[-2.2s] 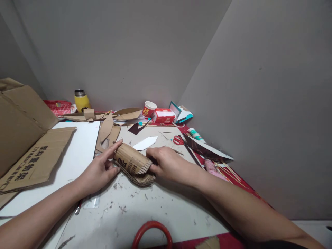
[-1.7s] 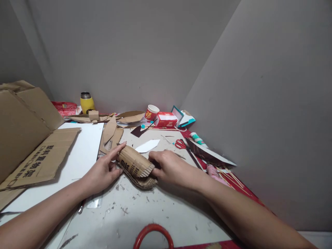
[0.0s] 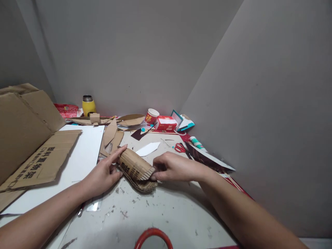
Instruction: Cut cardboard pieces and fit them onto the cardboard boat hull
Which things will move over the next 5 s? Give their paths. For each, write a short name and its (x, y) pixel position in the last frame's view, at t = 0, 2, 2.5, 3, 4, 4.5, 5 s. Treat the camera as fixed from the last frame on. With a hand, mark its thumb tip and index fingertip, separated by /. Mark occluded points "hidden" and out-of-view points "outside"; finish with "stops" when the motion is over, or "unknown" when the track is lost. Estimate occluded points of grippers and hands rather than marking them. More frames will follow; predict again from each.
curved printed cardboard piece: (135, 165) (135, 164) (136, 165) (123, 143) (115, 137) (122, 143) (126, 148)
cardboard boat hull: (141, 184) (140, 183) (142, 186) (152, 167) stops
large scissors with red and green handles: (154, 239) hidden hidden (162, 210) (171, 163) (165, 169) (166, 170)
left hand: (122, 172)/(125, 147) (127, 165)/(123, 145) (127, 168)/(128, 160) (117, 154)/(118, 145) (113, 148)/(118, 146) (127, 162)/(128, 169) (131, 164)/(133, 170)
right hand: (154, 178)/(159, 177) outside unknown

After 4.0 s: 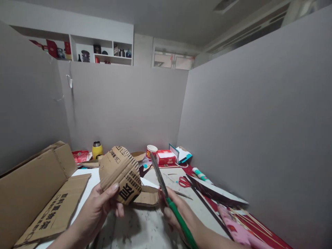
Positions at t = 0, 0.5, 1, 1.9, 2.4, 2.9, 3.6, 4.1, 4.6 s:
curved printed cardboard piece: (120, 175) (125, 179) (129, 184) (129, 185) (131, 187) (130, 183) (152, 193) (143, 224) (142, 231)
large scissors with red and green handles: (166, 196) (160, 201) (161, 201) (160, 201) (163, 206) (187, 194) (189, 177) (190, 167) (161, 194)
left hand: (119, 183)/(123, 183) (129, 194)/(131, 203) (132, 196)/(136, 204) (134, 197)/(138, 203) (136, 200)/(141, 205) (131, 201)/(133, 217) (135, 205)/(141, 200) (129, 216)/(136, 207) (131, 206)/(137, 191)
right hand: (162, 209)/(159, 200) (164, 222)/(148, 207) (163, 223)/(146, 202) (166, 225)/(149, 212) (165, 226)/(156, 221) (181, 210)/(172, 208) unknown

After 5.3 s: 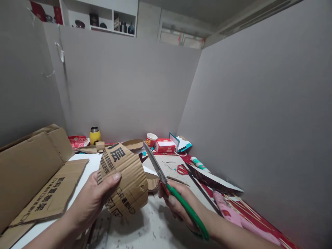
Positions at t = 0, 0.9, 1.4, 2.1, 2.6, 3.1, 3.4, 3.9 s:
curved printed cardboard piece: (123, 178) (126, 180) (125, 182) (123, 180) (121, 178) (101, 165) (122, 184) (148, 197)
large scissors with red and green handles: (164, 181) (160, 190) (164, 187) (160, 192) (164, 185) (157, 223) (149, 237) (149, 237)
left hand: (120, 171)/(120, 157) (125, 177)/(131, 171) (119, 175)/(123, 160) (123, 179)/(128, 164) (120, 172)/(121, 159) (98, 151)/(97, 144) (120, 168)/(113, 152) (145, 197)/(131, 167)
right hand: (169, 197)/(161, 200) (165, 210)/(158, 209) (165, 204)/(168, 208) (162, 214)/(154, 204) (165, 202)/(165, 205) (178, 231)/(180, 229) (165, 202)/(153, 190) (161, 182)/(154, 178)

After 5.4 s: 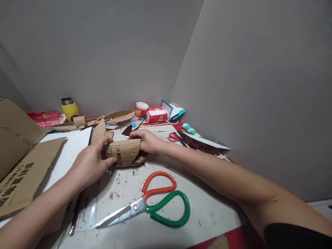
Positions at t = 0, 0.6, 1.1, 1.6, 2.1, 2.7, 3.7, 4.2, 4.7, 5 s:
curved printed cardboard piece: (123, 151) (123, 152) (123, 153) (131, 168) (142, 174) (132, 166) (130, 166) (132, 166) stops
cardboard boat hull: (130, 163) (129, 164) (126, 165) (129, 180) (111, 165) (136, 183) (136, 183) (138, 183) stops
left hand: (114, 158)/(113, 146) (115, 164)/(110, 138) (122, 170)/(115, 160) (124, 182)/(121, 183) (110, 189)/(120, 187) (122, 184)/(124, 178) (118, 184)/(120, 178) (121, 183)/(123, 175) (123, 179)/(123, 174) (123, 179)/(123, 175)
right hand: (135, 146)/(130, 147) (135, 148)/(132, 148) (133, 149)/(132, 148) (144, 162)/(140, 162) (149, 177)/(147, 168) (144, 164)/(142, 162) (143, 167)/(137, 167) stops

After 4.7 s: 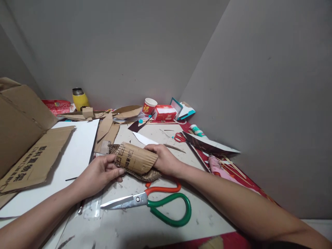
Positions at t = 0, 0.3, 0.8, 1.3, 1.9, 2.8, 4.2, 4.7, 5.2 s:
curved printed cardboard piece: (137, 159) (137, 159) (135, 159) (135, 159) (136, 159) (136, 159) (133, 149) (136, 151) (135, 151)
right hand: (146, 161)/(142, 161) (146, 161)/(142, 161) (145, 161)/(141, 161) (145, 162)/(142, 162) (146, 163)/(144, 163) (146, 161)/(136, 157) unknown

